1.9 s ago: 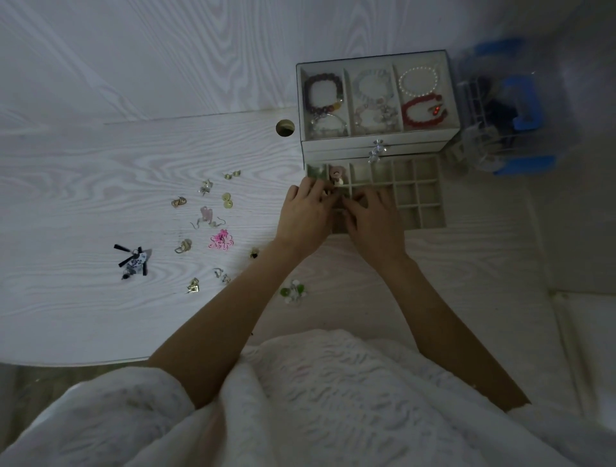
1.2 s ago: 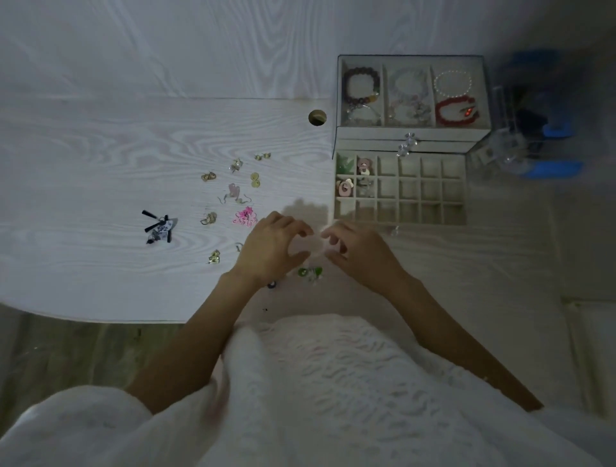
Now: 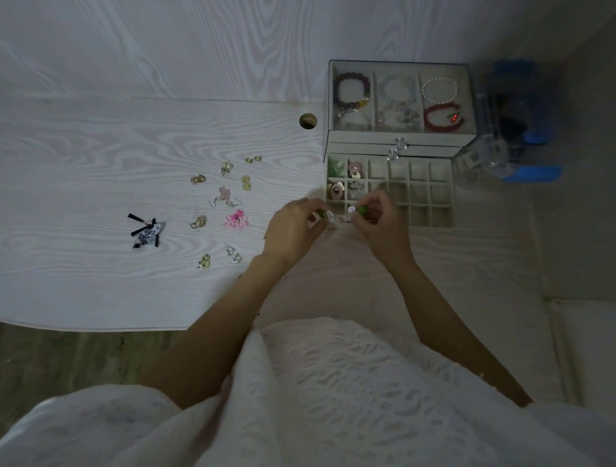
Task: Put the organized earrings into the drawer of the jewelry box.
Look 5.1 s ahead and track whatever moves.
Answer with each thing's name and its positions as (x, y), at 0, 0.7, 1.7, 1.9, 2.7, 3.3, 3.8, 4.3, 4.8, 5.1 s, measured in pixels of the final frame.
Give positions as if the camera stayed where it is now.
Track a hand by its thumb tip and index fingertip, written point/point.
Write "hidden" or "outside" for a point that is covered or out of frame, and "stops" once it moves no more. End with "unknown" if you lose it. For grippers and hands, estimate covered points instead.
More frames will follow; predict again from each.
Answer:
green and white flower earring: (357, 210) (334, 216) stops
white flower earring with red center: hidden hidden (294, 257) (294, 256) (307, 241) (352, 211) (354, 216) stops
white flower earring with blue bead: hidden hidden (309, 260) (319, 259) (360, 217) hidden hidden hidden hidden hidden
left hand: (326, 221)/(328, 212) (317, 218)/(317, 208) (284, 273)/(281, 249) (292, 261)/(295, 242) (310, 243)/(308, 236) (350, 214)/(350, 201) (346, 216)/(350, 215) (346, 219)/(349, 217) (254, 228)/(256, 220) (230, 222)/(224, 210)
right hand: (352, 213)/(359, 207) (339, 215)/(338, 214) (315, 266)/(309, 252) (330, 257)/(320, 250) (358, 223)/(360, 214) (374, 223)/(372, 208) (364, 215)/(364, 216) (366, 207)/(361, 209) (306, 232)/(298, 229) (241, 222)/(233, 204)

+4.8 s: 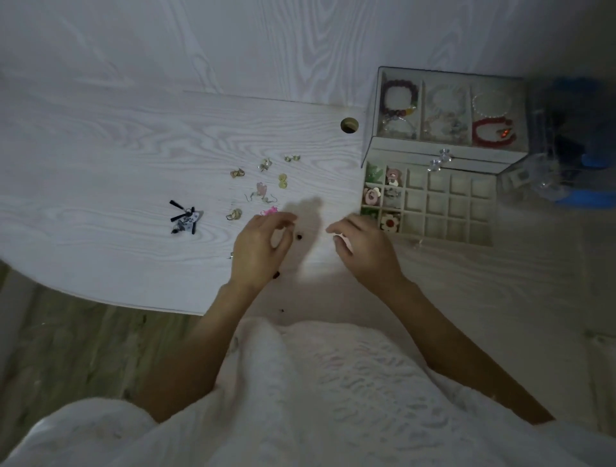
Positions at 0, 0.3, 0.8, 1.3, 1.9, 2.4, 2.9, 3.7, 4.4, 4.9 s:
bright pink beaded earring: (269, 211) (271, 214) (274, 218) (272, 218) (281, 216) (374, 208) (410, 197) stops
bright pink beaded earring: (274, 210) (278, 213) (291, 210) (294, 209) (309, 204) (419, 196) (417, 202) stops
pale pink hook earring: (259, 190) (259, 190) (259, 190) (259, 190) (259, 190) (259, 190) (259, 190) (259, 190) (254, 188) (271, 197)
pale pink hook earring: (265, 191) (265, 191) (265, 191) (265, 191) (265, 191) (265, 191) (265, 191) (265, 191) (262, 190) (297, 199)
left hand: (290, 226)/(293, 218) (266, 217)/(261, 205) (265, 223)/(268, 218) (273, 218)/(269, 210) (279, 218)/(282, 216) (376, 206)/(378, 200) (406, 196)/(417, 188) (383, 200)/(394, 194) (252, 198)/(254, 178) (270, 198)/(271, 197)
right hand: (340, 235)/(332, 231) (277, 218)/(271, 201) (301, 210)/(295, 202) (296, 211)/(293, 201) (305, 205)/(303, 202) (412, 203)/(415, 193) (437, 210)/(431, 201) (417, 208)/(418, 204) (264, 195)/(265, 177) (308, 202)/(297, 194)

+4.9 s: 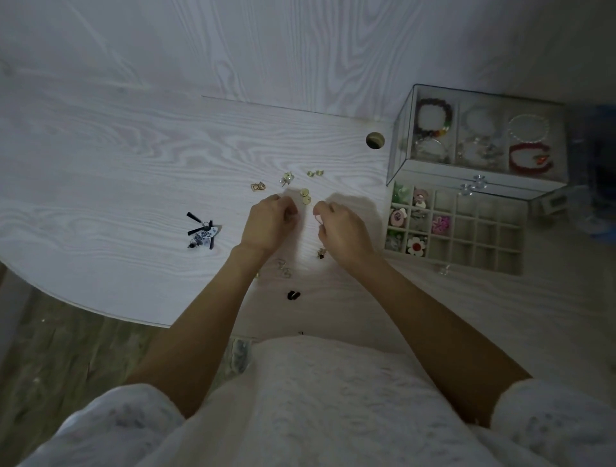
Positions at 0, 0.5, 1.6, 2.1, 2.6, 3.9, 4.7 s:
pale pink hook earring: (292, 214) (328, 217) hidden hidden hidden hidden hidden
pale pink hook earring: (319, 217) (460, 199) hidden hidden hidden hidden hidden
yellow round earrings: (305, 195) (305, 195) (305, 195) (305, 195) (301, 201) (426, 237) (459, 254)
small gold stud earrings: (315, 173) (315, 173) (315, 173) (315, 173) (315, 182) (441, 250) (441, 250)
left hand: (290, 215)/(291, 213) (320, 224)/(326, 221) (438, 216)/(440, 214) (304, 204)/(298, 186) (302, 202)/(307, 200) (424, 236)/(431, 233) (463, 248)/(467, 244)
right hand: (330, 221)/(319, 211) (457, 197)/(460, 189) (455, 219)/(451, 216) (349, 198)/(339, 189) (328, 186)/(317, 186) (469, 258)/(465, 246) (477, 279)/(480, 259)

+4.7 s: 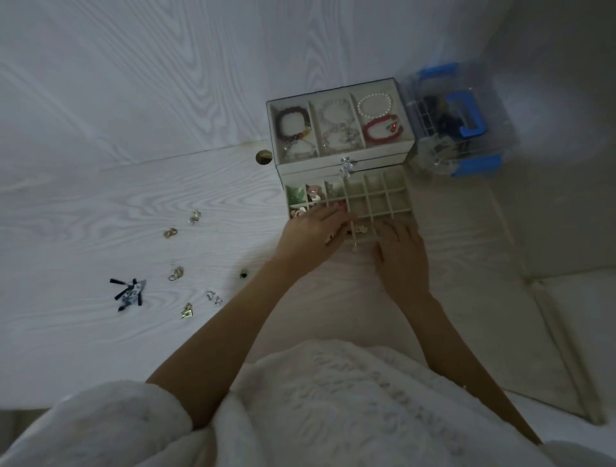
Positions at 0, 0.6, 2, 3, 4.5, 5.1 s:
black hoop earrings: (230, 319) (230, 319) (278, 262) (352, 188) stops
black and gold stud earrings: (244, 274) (245, 274) (363, 194) (362, 209) stops
gold geometric earrings: (187, 311) (187, 311) (187, 311) (187, 311) (185, 309) (225, 283)
silver heart earrings: (214, 298) (214, 298) (214, 298) (214, 298) (213, 297) (325, 267)
left hand: (345, 224)/(350, 219) (226, 319)/(218, 299) (278, 265)/(283, 257) (358, 194)/(353, 197) (188, 315)/(186, 309) (224, 290)/(224, 286)
right hand: (380, 245)/(378, 228) (247, 274)/(232, 264) (369, 209)/(364, 194) (384, 225)/(379, 216) (212, 296)/(213, 290) (311, 261)/(308, 257)

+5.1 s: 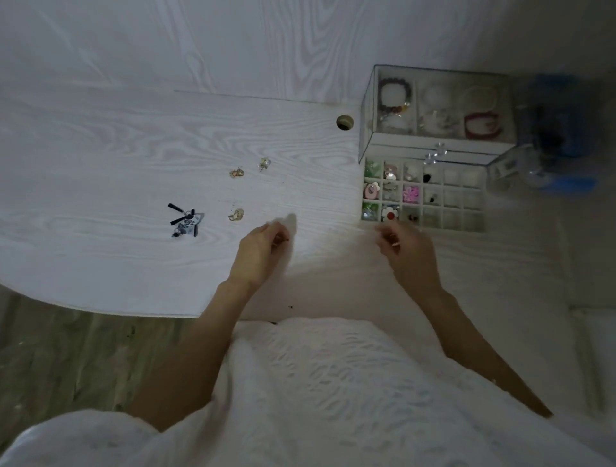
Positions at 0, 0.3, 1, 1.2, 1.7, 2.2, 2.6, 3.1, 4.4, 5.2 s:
gold geometric earrings: (283, 237) (344, 223) (464, 196) (459, 199) (449, 200) stops
silver heart earrings: (393, 245) (467, 222) (449, 222) stops
gold hoop earrings: (236, 215) (236, 215) (236, 215) (236, 215) (236, 215) (236, 215) (238, 215) (245, 210) (418, 197) (470, 198)
silver pearl earrings: (264, 165) (264, 165) (264, 165) (264, 165) (264, 165) (264, 165) (265, 175) (284, 198) (475, 218) (470, 222)
left hand: (283, 242)/(284, 239) (344, 226)/(345, 223) (466, 195)/(468, 193) (466, 195)/(460, 193) (309, 212)/(314, 203) (237, 226)/(228, 211) (237, 219)/(237, 212) (246, 215)/(246, 209) (427, 196)/(433, 191) (473, 198)/(476, 191)
right hand: (379, 236)/(377, 231) (463, 221)/(464, 220) (461, 240)/(463, 229) (465, 238)/(463, 228) (396, 225)/(388, 217) (273, 170)/(268, 153) (270, 173)/(264, 170) (289, 199)/(284, 196) (475, 221)/(477, 214) (482, 229)/(483, 217)

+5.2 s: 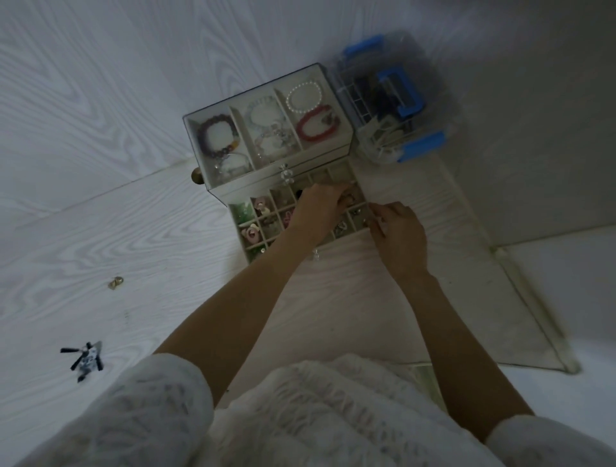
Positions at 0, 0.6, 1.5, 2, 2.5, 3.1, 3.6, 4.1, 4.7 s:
gold knot earrings: (116, 282) (116, 282) (136, 299) (188, 303) (198, 303) (203, 301) stops
blue and white earrings with black tassels: hidden hidden (104, 347) (158, 332) (173, 325) (173, 324) (188, 313) (193, 308) (185, 312)
left hand: (349, 196)/(351, 186) (143, 330)/(140, 318) (104, 351)/(98, 340) (158, 335)/(155, 329) (156, 329)/(154, 321) (178, 333)/(168, 310) (193, 321)/(184, 302) (196, 314)/(181, 311) (192, 309)/(179, 319)
right hand: (373, 220)/(369, 207) (226, 293)/(215, 294) (148, 295)/(140, 300) (194, 299)/(187, 302) (202, 301)/(195, 304) (207, 301)/(201, 302) stops

